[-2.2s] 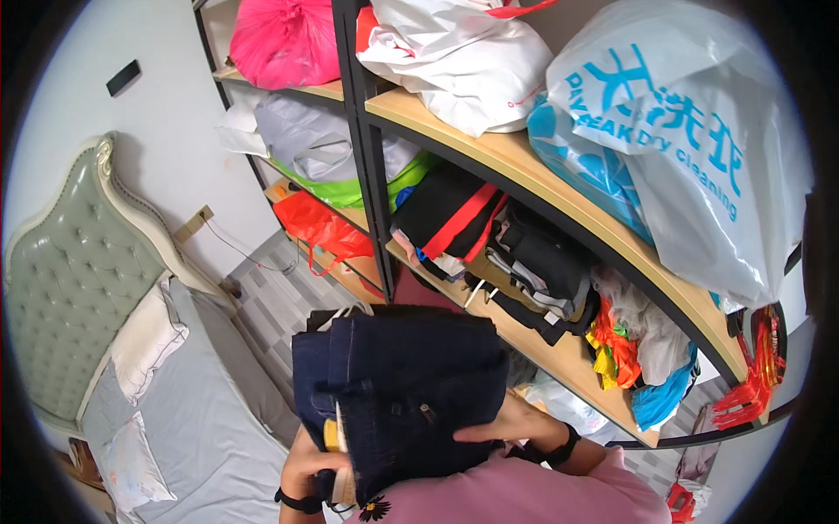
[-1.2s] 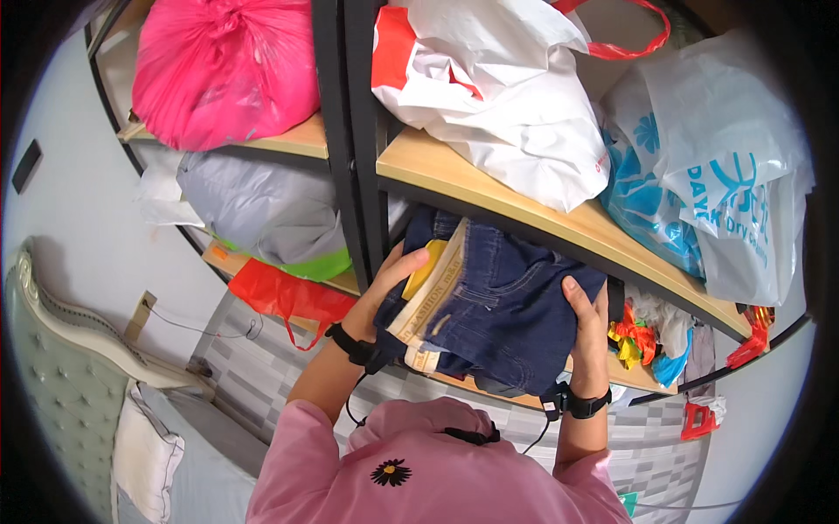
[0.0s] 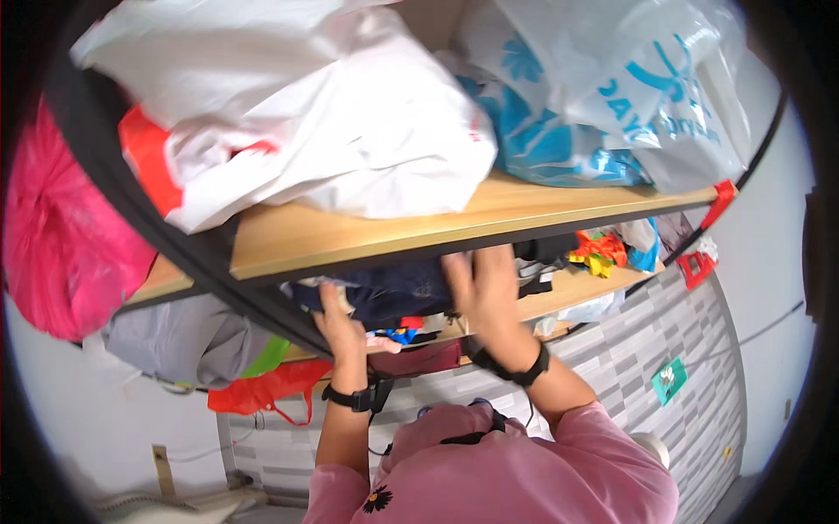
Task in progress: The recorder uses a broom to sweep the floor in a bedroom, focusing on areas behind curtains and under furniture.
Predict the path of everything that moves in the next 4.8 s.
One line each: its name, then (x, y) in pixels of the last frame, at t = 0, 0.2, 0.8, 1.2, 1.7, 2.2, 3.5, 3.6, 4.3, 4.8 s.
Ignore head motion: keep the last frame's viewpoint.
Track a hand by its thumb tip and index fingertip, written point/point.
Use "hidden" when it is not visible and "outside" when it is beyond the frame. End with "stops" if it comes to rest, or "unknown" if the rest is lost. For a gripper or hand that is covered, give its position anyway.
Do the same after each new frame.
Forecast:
stack of folded dark jeans: (387, 291) (395, 285) (492, 281) hidden hidden hidden hidden hidden hidden hidden
left hand: (323, 284)/(320, 272) (324, 297)/(330, 282) (498, 308)/(475, 292) (671, 315)/(668, 309) (745, 312)/(746, 312) (776, 355)/(777, 355) unknown
right hand: (449, 259)/(454, 230) (440, 295)/(443, 257) (636, 420)/(636, 413) (667, 429)/(670, 423) (692, 425)/(694, 424) (723, 431)/(723, 435) unknown

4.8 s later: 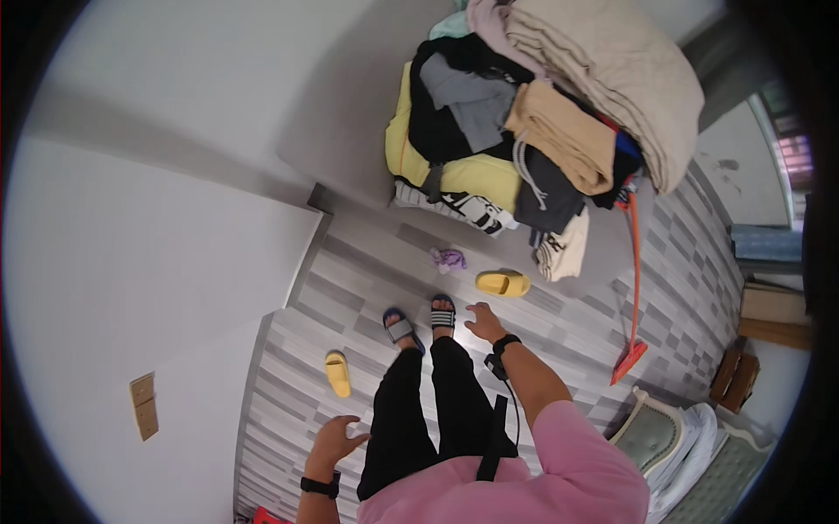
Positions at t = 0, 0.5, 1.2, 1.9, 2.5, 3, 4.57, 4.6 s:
purple and white cloth: (448, 259) (451, 259) (549, 174) (552, 152) (552, 152) (552, 152) hidden hidden
red broom: (636, 288) (636, 288) (636, 288) (636, 288) (613, 287) (635, 300) (740, 212) (741, 211)
left hand: (366, 440)/(353, 421) (381, 361)/(345, 314) (378, 409)/(373, 373) (536, 308)/(525, 278) (629, 211)/(615, 208) (686, 232)/(683, 235) (738, 75)/(730, 51) (739, 74)/(732, 55)
right hand: (464, 326)/(464, 308) (433, 278)/(437, 266) (592, 243)/(615, 200) (673, 406)/(678, 393) (705, 378)/(707, 369) (729, 304)/(731, 292) (789, 163)/(787, 165) (789, 162)/(788, 164)

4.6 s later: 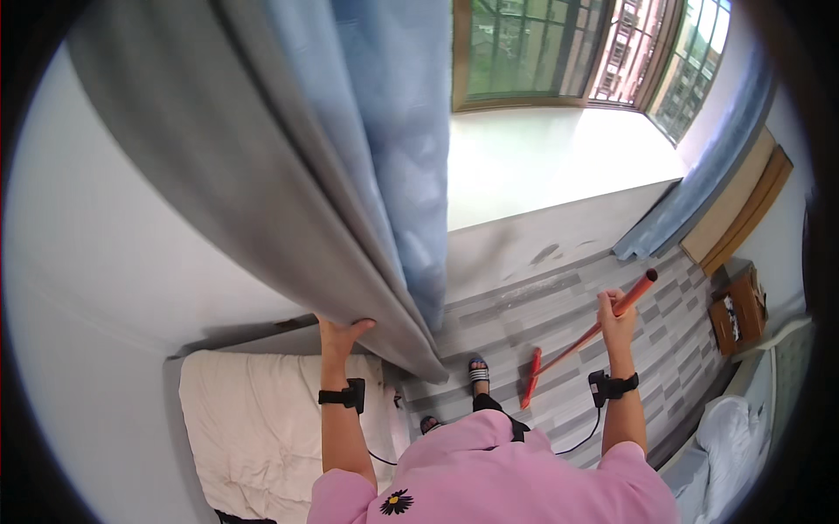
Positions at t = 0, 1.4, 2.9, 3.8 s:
red broom: (585, 338) (618, 334) (627, 320) (551, 287)
gray curtain: (269, 183) (432, 97) (547, 169) (547, 169)
left hand: (368, 326)/(341, 295) (463, 28)/(441, 27) (574, 218)/(567, 205) (347, 365)/(337, 360)
right hand: (602, 296)/(601, 299) (659, 274)/(655, 279) (656, 248)/(654, 248) (534, 227)/(532, 224)

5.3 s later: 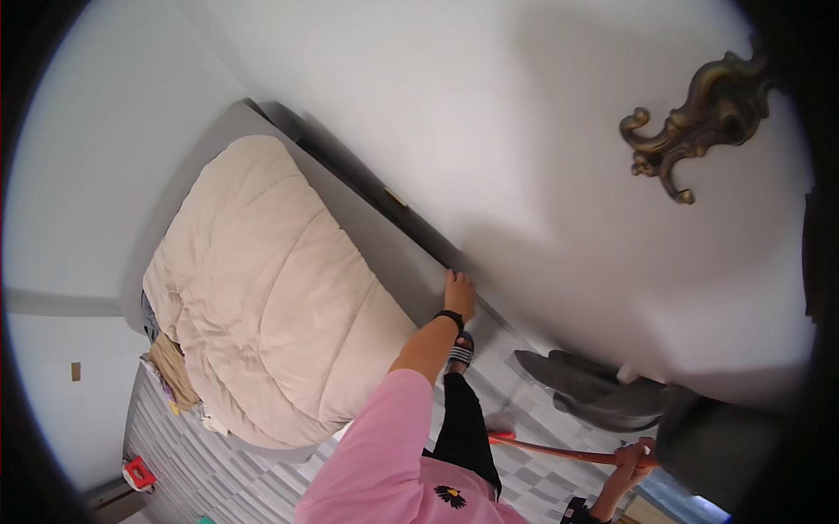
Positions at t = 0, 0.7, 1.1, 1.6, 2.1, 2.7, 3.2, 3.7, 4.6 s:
red broom: (570, 453) (559, 449) (580, 426) (586, 411) hidden hidden (608, 379) (606, 375) (624, 365)
gray sofa: (321, 269) (318, 269) (307, 274) (305, 269) (296, 273) (281, 279) (269, 302) stops
left hand: (468, 306)/(466, 286) (470, 302)/(469, 292) (469, 306)/(466, 292) (451, 313)/(442, 288) (451, 308)/(440, 283) (468, 301)/(459, 295) (406, 339)/(402, 325) (339, 366)/(339, 356) (279, 402)/(254, 417)
right hand: (638, 446)/(640, 442) (618, 429)/(624, 425) (619, 400)/(623, 395) (623, 399)/(630, 388) (634, 405)/(642, 391) (626, 392)/(630, 384) (633, 384)/(636, 382) (634, 383)/(636, 379) (635, 379)/(643, 371)

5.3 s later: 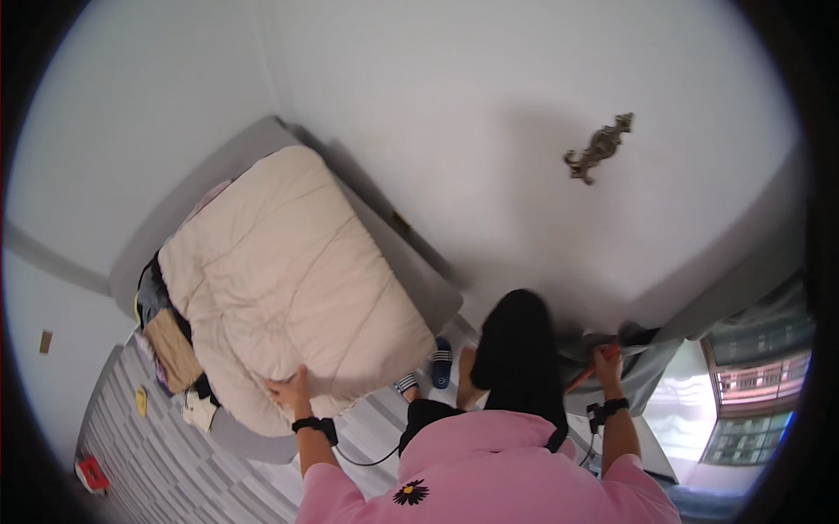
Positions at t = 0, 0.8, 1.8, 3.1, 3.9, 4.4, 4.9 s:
red broom: (581, 379) (605, 419) (518, 440) stops
gray sofa: (295, 288) (295, 288) (255, 380) (268, 407) (260, 327) stops
left hand: (301, 370)/(262, 381) (286, 401)/(267, 408) (271, 466)/(279, 472) (259, 452)/(264, 461) outside outside (147, 479)/(143, 475)
right hand: (593, 354)/(595, 353) (609, 413)/(610, 421) (443, 315)/(447, 312) (440, 316)/(437, 317) (393, 436)/(397, 431) (347, 495)/(352, 492) (289, 485)/(293, 481)

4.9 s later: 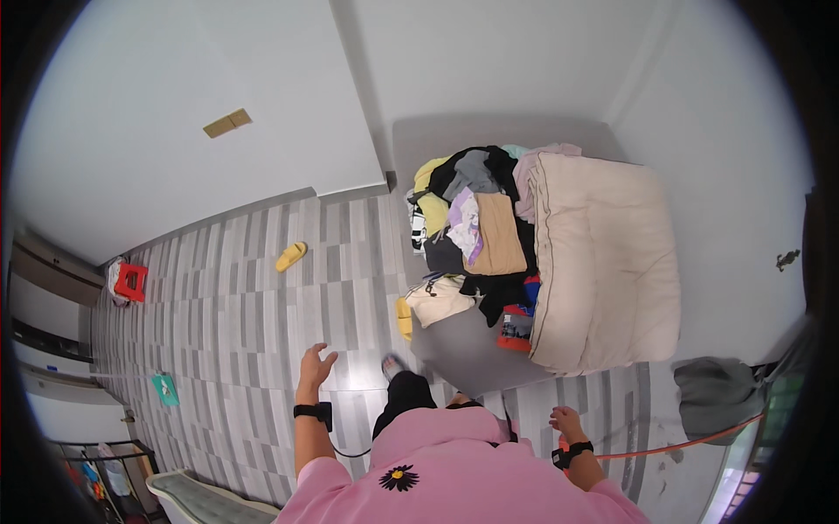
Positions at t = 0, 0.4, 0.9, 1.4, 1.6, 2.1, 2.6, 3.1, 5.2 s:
gray sofa: (518, 269) (518, 269) (518, 269) (518, 269) (518, 269) (518, 269) (518, 269) (496, 169) (520, 283)
left hand: (334, 355)/(323, 346) (339, 259)/(336, 247) (296, 289)/(295, 279) (270, 306)/(268, 295) (269, 307)/(266, 297) (317, 227)/(315, 219) (389, 138)/(385, 141) (412, 121)/(404, 124) (439, 250)/(432, 245)
right hand: (553, 415)/(551, 413) (495, 439)/(494, 437) (449, 437)/(449, 436) (422, 430)/(423, 428) (442, 441)/(442, 438) (405, 440)/(405, 440) (397, 388)/(392, 386) (379, 349)/(375, 347) (321, 461)/(322, 460)

